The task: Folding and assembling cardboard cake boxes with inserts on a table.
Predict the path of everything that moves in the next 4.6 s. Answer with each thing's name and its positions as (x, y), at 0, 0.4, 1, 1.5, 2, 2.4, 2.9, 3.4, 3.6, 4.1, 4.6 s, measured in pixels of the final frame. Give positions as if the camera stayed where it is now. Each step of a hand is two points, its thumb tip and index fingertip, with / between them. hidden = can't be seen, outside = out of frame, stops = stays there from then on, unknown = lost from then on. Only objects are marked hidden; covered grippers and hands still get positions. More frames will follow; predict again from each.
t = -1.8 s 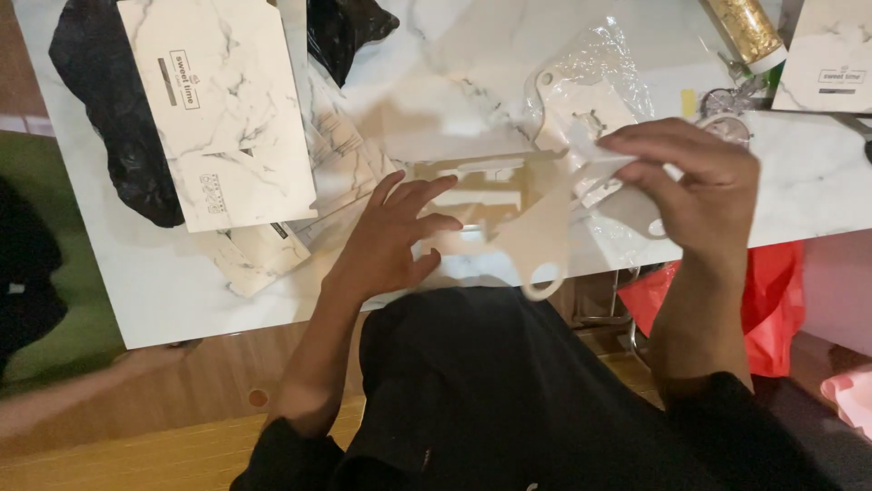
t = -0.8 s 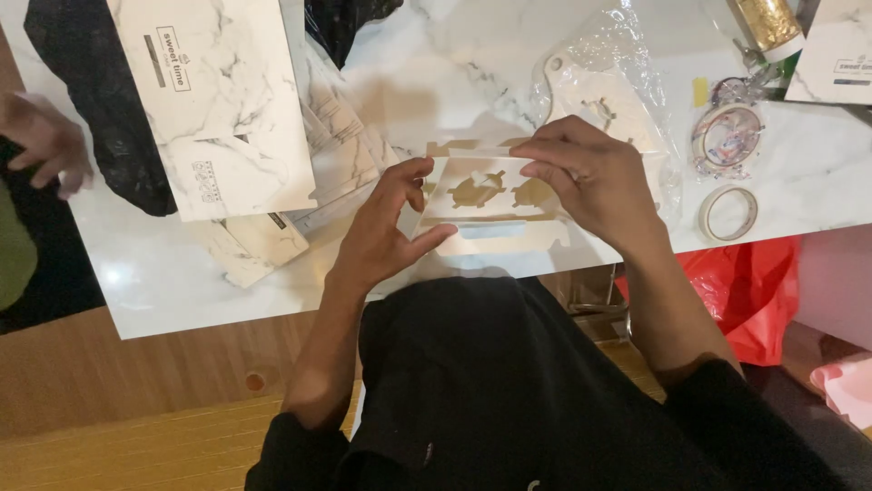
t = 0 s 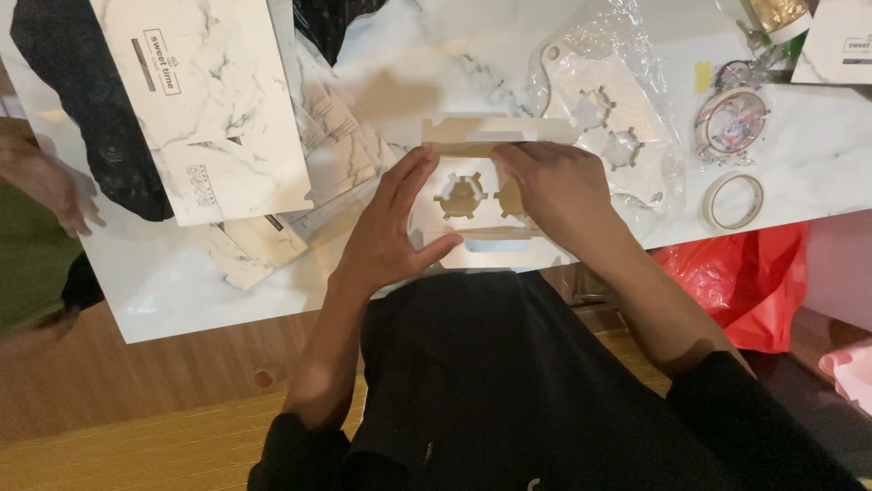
white cardboard insert with two cutouts: (486, 195) (484, 196) (478, 193) (460, 192) (490, 186) (493, 177) (492, 174) (487, 175) stops
left hand: (463, 239)/(436, 161) (436, 202)/(426, 150) (439, 211)/(427, 158) (439, 204)/(434, 162) (407, 205)/(410, 173) (415, 190)/(418, 173) (394, 179)/(409, 167) (437, 188)/(413, 171) (434, 184)/(413, 170) (436, 187)/(415, 186) (427, 189)/(418, 196)
right hand: (511, 163)/(495, 151) (494, 207)/(497, 155) (498, 217)/(468, 169) (482, 210)/(471, 178) (603, 186)/(600, 176) (578, 198)/(574, 178) (577, 187)/(569, 171) (578, 188)/(563, 174) (588, 187)/(567, 174) (578, 188)/(567, 173) (573, 191)/(567, 170)

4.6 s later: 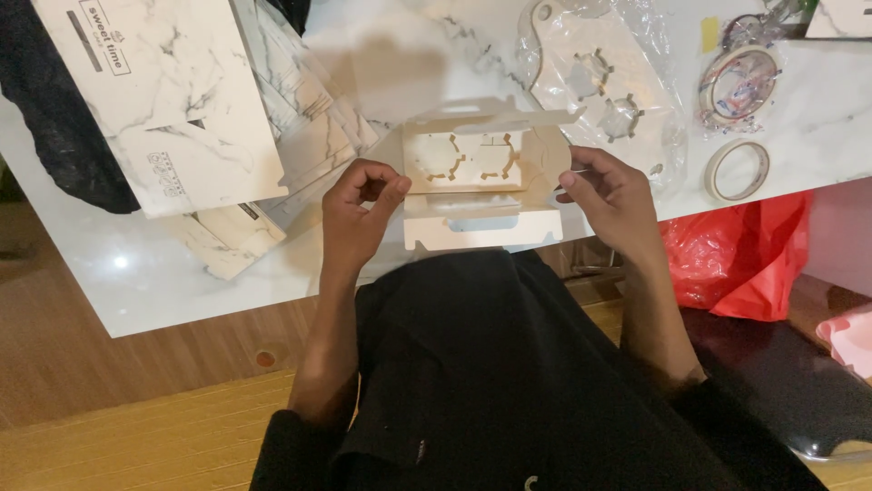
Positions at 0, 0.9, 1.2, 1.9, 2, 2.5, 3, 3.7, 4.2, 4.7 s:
marble-patterned cardboard cake box: (480, 172) (478, 171) (477, 170) (480, 153) stops
left hand: (408, 179)/(399, 187) (392, 180)/(395, 188) (399, 183)/(393, 185) (440, 212)/(396, 111) (439, 196)/(419, 137) (447, 189)/(446, 164) (461, 185)/(440, 157) (439, 192)/(410, 160) (419, 193)/(398, 161) (424, 185)/(424, 166)
right hand: (565, 175)/(560, 153) (573, 174)/(563, 152) (570, 175)/(562, 155) (537, 178)/(560, 107) (532, 167)/(559, 98) (522, 157)/(557, 94) (522, 149)/(533, 126) (437, 168)/(440, 160) (412, 172)/(417, 167) (433, 175)/(429, 155)

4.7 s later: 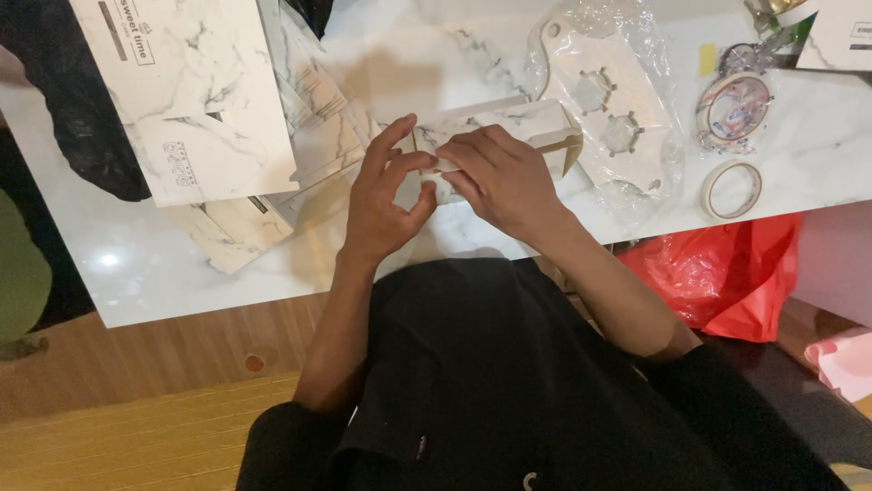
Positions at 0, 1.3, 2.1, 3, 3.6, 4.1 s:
left hand: (434, 181)/(436, 162) (467, 168)/(475, 156) (483, 185)/(485, 163) (485, 200)/(480, 162) (477, 165)/(472, 168) (493, 194)/(479, 156)
right hand: (445, 171)/(443, 152) (510, 157)/(512, 151) (523, 163)/(541, 166) (536, 182)/(531, 199) (536, 191)/(536, 204) (536, 174)/(527, 178)

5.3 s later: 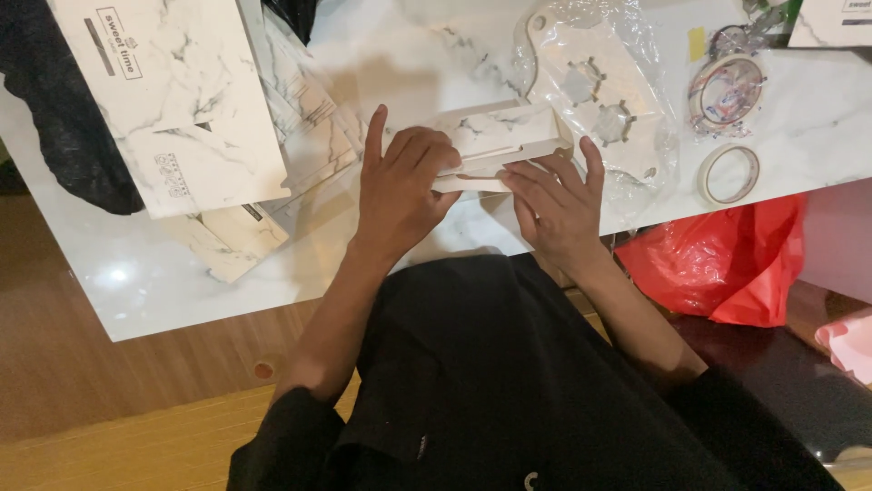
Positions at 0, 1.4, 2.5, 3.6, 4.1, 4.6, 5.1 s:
left hand: (466, 170)/(454, 160) (461, 174)/(463, 169) (448, 175)/(445, 173) (424, 184)/(411, 161) (423, 185)/(412, 158) (427, 174)/(427, 153) (447, 192)/(416, 147)
right hand: (511, 177)/(503, 173) (515, 167)/(505, 169) (477, 184)/(480, 163) (432, 171)/(437, 176) (434, 166)/(436, 174) (437, 164)/(443, 175) (442, 172)/(442, 162)

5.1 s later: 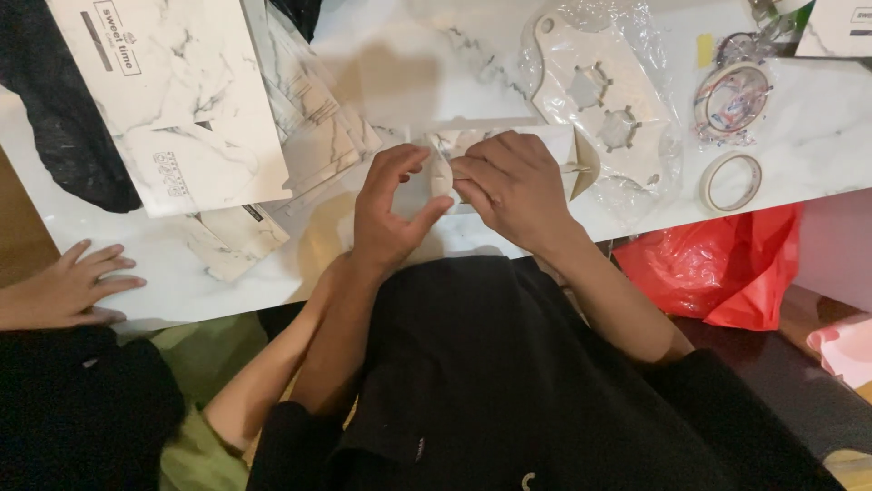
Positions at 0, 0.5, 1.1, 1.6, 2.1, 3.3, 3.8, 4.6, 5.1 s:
marble-patterned cardboard cake box: (504, 166) (498, 170) (485, 152) (477, 157) (478, 158) (451, 163) (462, 171) (466, 170) (473, 168)
left hand: (457, 197)/(428, 151) (448, 185)/(425, 137) (430, 161)/(429, 136) (539, 156)/(537, 159) (537, 161)/(524, 165) (372, 178)/(400, 163) (444, 188)/(447, 170) (468, 184)/(459, 180) (474, 168)/(459, 177)
right hand: (453, 176)/(453, 166) (599, 149)/(608, 121) (569, 161)/(572, 142) (570, 157)/(564, 144) (554, 165)/(556, 150) (490, 184)/(476, 186) (495, 179)/(483, 188) (499, 182)/(487, 188) (500, 188)/(495, 194)

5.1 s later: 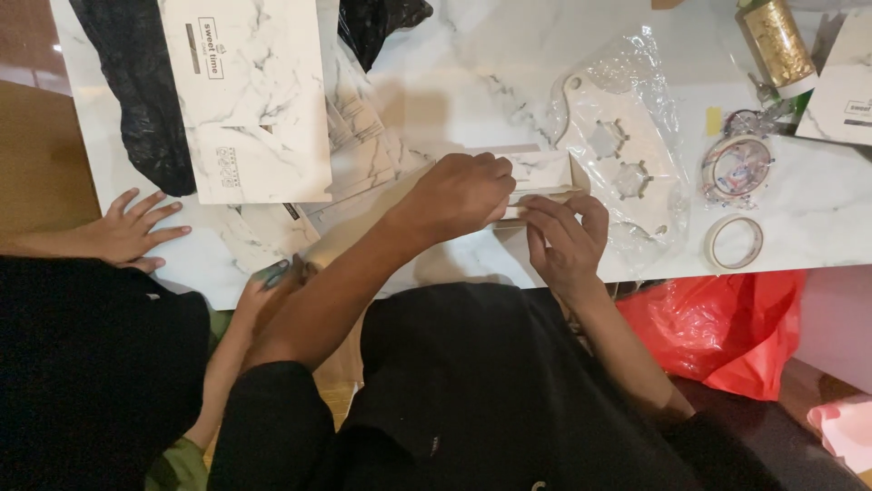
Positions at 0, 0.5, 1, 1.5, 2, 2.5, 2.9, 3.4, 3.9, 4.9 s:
marble-patterned cardboard cake box: (504, 190) (503, 197) (498, 208) (496, 214) (494, 202) (489, 190) (468, 178) (450, 184) (452, 183) (448, 176)
white cardboard insert with two cutouts: hidden (489, 197) (491, 200) (485, 205) (479, 201) (474, 183) (462, 171) (456, 183) (450, 182) (445, 173)
left hand: (504, 190)/(489, 197) (498, 141)/(492, 138) (480, 166)/(483, 157) (445, 189)/(473, 153) (459, 166)/(450, 120) (473, 268)/(491, 229) (449, 208)/(433, 194) (442, 180)/(443, 176) (447, 181)/(451, 195) (451, 191)/(450, 188)
right hand: (527, 210)/(521, 215) (513, 255)/(524, 242) (519, 275)/(523, 268) (495, 269)/(495, 251) (499, 254)/(487, 239) (558, 176)/(571, 176) (523, 212)/(537, 186) (490, 222)/(489, 216) (493, 222)/(492, 210) (500, 225)/(496, 213)

